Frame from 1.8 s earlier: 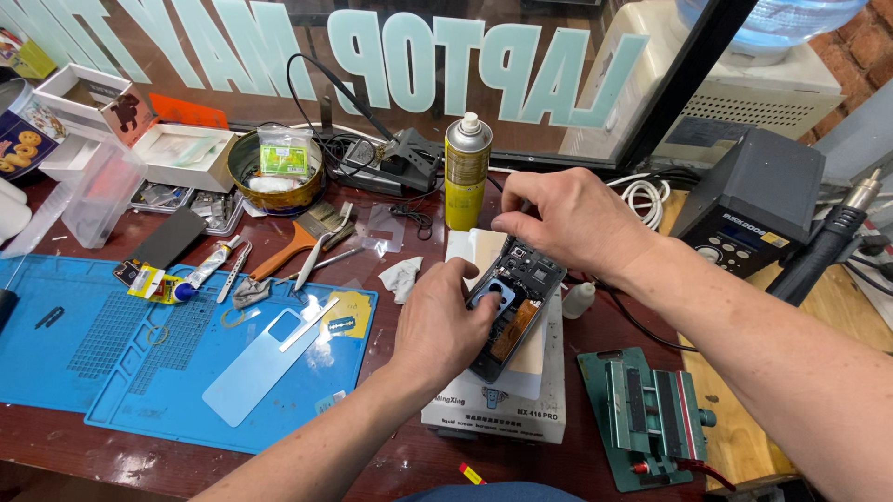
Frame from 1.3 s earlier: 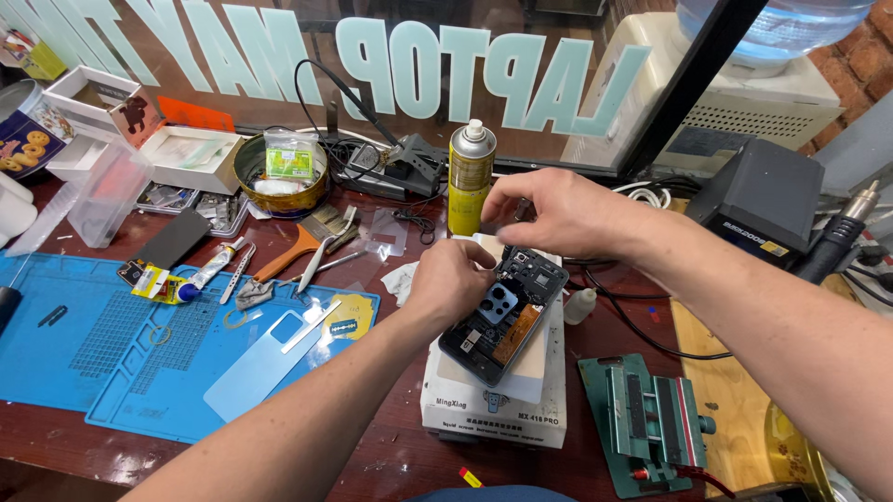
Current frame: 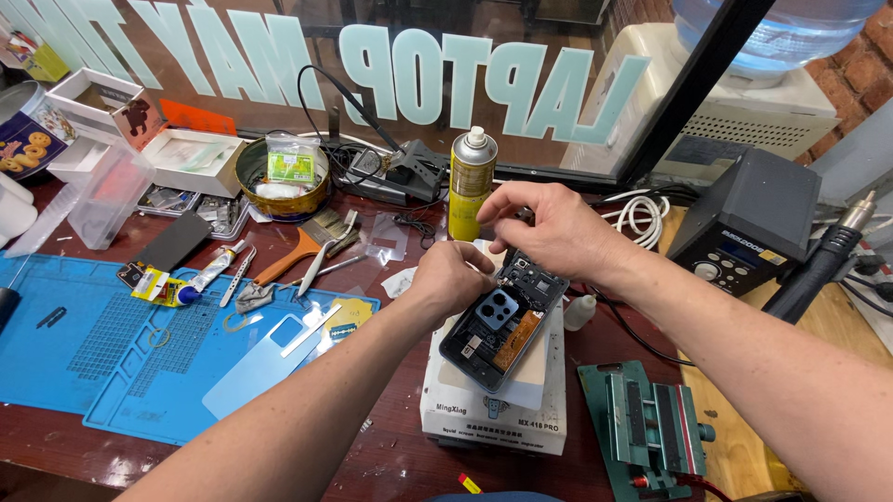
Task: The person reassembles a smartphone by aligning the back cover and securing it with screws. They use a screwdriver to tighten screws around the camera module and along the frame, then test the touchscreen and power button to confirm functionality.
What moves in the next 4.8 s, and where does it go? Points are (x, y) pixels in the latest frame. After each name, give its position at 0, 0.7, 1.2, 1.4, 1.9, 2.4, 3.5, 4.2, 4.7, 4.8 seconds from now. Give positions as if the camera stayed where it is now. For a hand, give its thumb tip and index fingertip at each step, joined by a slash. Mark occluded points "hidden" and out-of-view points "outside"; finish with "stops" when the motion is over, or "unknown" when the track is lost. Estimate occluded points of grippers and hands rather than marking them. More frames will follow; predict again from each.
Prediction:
precision screwdriver: (519, 223) (519, 224) (520, 223) (537, 224) (545, 222) (547, 221) (532, 225) stops
right hand: (508, 228)/(484, 222) (516, 236)/(480, 225) (512, 240)/(491, 218) (522, 229)/(509, 207) (542, 218)/(529, 196) (540, 217)/(530, 192) (518, 224)/(520, 202) (521, 226)/(525, 206) stops

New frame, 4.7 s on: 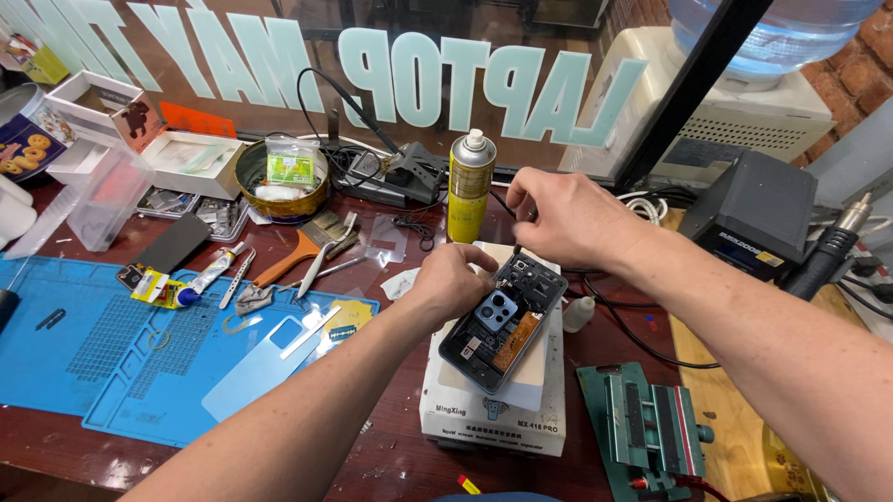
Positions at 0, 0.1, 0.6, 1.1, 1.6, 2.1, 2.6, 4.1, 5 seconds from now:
precision screwdriver: (526, 223) (526, 224) (527, 221) (524, 231) (525, 223) (537, 219) (628, 256) (587, 295) (548, 243)
light blue camera lens cover: (495, 310) (495, 310) (495, 310) (495, 310) (495, 310) (495, 310) (502, 303) (522, 243) (519, 270)
left hand: (494, 279)/(494, 274) (494, 280)/(493, 275) (495, 285)/(495, 271) (493, 284)/(495, 274) (491, 289)/(493, 272) (493, 287)/(492, 271) (503, 320)/(482, 301) (511, 253)/(511, 243) (500, 280)/(499, 271)
right hand: (517, 228)/(521, 212) (515, 227)/(523, 210) (519, 229)/(521, 207) (518, 226)/(525, 212) (517, 222)/(523, 199) (530, 214)/(525, 190) (600, 223)/(587, 203) (540, 255)/(540, 256) (522, 255)/(520, 250)

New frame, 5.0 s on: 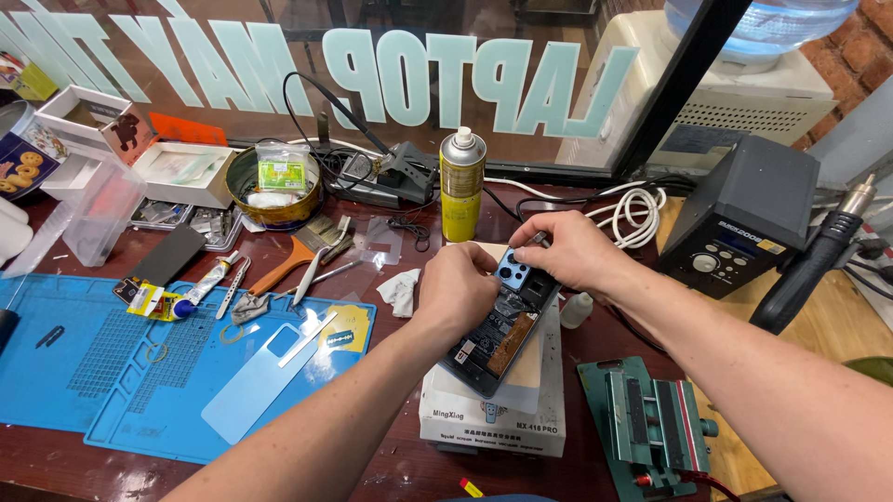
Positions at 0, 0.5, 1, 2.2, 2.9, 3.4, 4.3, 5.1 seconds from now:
precision screwdriver: (540, 241) (537, 249) (536, 252) (554, 253) (554, 249) (548, 253) hidden (615, 342)
left hand: (492, 281)/(491, 272) (485, 271)/(486, 269) (494, 273)/(487, 275) (508, 272)/(492, 271) (498, 267)/(496, 268) (493, 282)/(489, 271) (495, 285)/(497, 271) (536, 301)/(491, 303)
right hand: (515, 255)/(512, 250) (513, 267)/(518, 255) (510, 280)/(517, 251) (531, 266)/(525, 265) (529, 266)/(529, 266) (515, 278)/(529, 269) (519, 278)/(531, 267) (563, 297)/(557, 297)

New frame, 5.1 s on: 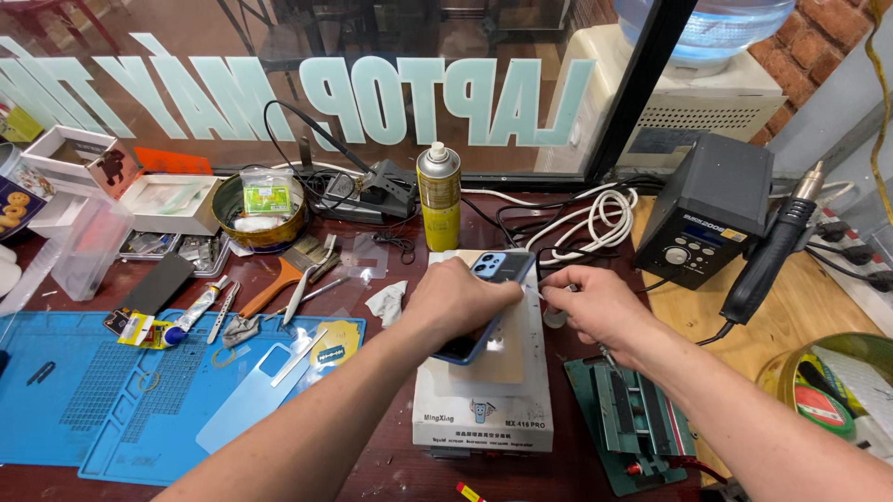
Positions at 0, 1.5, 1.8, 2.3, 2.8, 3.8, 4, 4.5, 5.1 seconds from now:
blue-framed smartphone: (481, 307) (431, 213) (443, 212) (447, 228) (439, 226) (450, 239) (437, 225) (443, 216) (448, 225)
precision screwdriver: (594, 332) (556, 235) (575, 224) (567, 234) (564, 190) hidden hidden hidden (549, 254)
left hand: (514, 296)/(473, 303) (372, 156)/(470, 173) (379, 162)/(493, 177) (389, 177)/(482, 194) (381, 178)/(479, 191) (402, 187)/(490, 206) (386, 181)/(471, 194) (391, 175)/(474, 184) (398, 184)/(474, 191)
right hand: (542, 292)/(537, 293) (514, 230)/(497, 218) (531, 218)/(516, 205) (524, 231)/(510, 212) (520, 184)/(510, 132) (492, 191)/(495, 132) (481, 296)/(470, 276) (471, 332)/(452, 281) (497, 254)/(489, 211)

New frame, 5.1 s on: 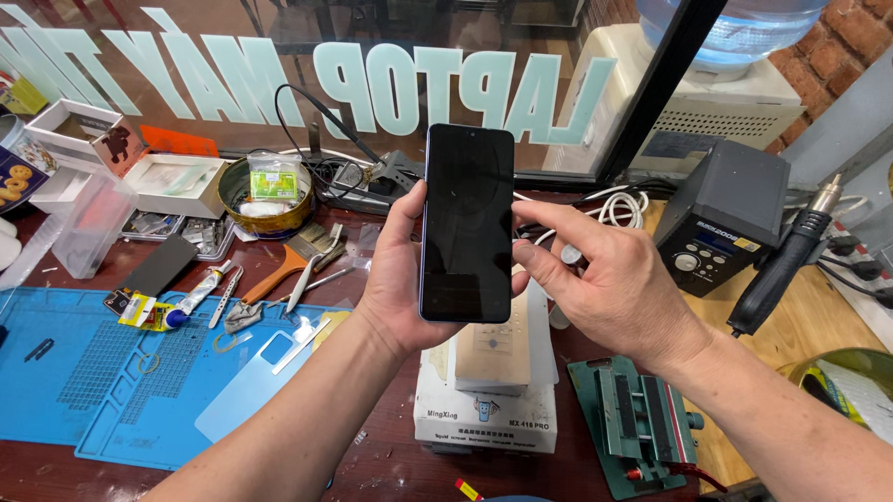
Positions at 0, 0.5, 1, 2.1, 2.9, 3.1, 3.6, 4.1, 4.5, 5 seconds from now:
precision screwdriver: (571, 257) (572, 249) (574, 241) (569, 251) hidden hidden hidden hidden (565, 285) (574, 275)
left hand: (419, 179)/(496, 189) (425, 183)/(505, 201) (424, 186)/(501, 209) (419, 183)/(493, 198) (421, 182)/(491, 204) (427, 186)/(497, 207) (429, 185)/(497, 208) (436, 186)/(489, 209) (423, 194)/(494, 204) (418, 191)/(484, 202)
right hand: (518, 254)/(510, 210) (512, 277)/(501, 249) (516, 248)/(506, 204) (522, 257)/(515, 205) (496, 334)/(480, 289) (487, 328)/(471, 282) (496, 297)/(488, 244) (504, 309)/(488, 264) (517, 286)/(504, 250) (518, 271)/(513, 243)

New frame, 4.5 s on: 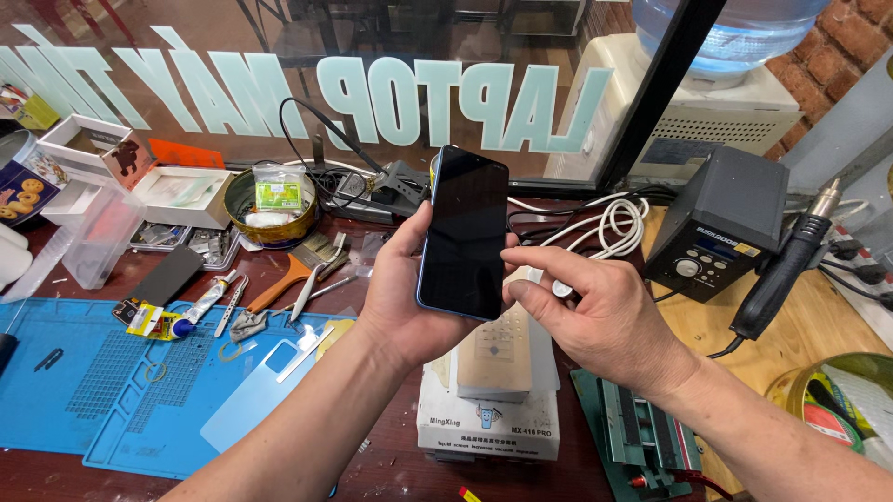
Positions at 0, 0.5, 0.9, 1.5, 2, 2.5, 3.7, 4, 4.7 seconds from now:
blue-framed smartphone: (463, 233) (466, 233) (463, 228) (460, 229) (466, 221) (474, 223) (463, 214) (469, 219) (459, 230)
precision screwdriver: (564, 291) (573, 281) (563, 283) (549, 287) (539, 289) (538, 289) (528, 287) (529, 290) (528, 297)
left hand: (424, 202)/(493, 212) (418, 199)/(484, 209) (418, 197)/(493, 208) (415, 199)/(487, 211) (423, 196)/(487, 208) (432, 195)/(492, 215) (454, 206)/(472, 221) (457, 211)/(474, 227) (446, 226)/(465, 234)
right hand: (517, 292)/(504, 257) (518, 277)/(512, 250) (503, 307)/(490, 280) (509, 292)/(500, 271) (476, 331)/(507, 217) (484, 328)/(501, 217) (480, 285)/(499, 252) (483, 294)/(503, 247) (484, 305)/(498, 246)

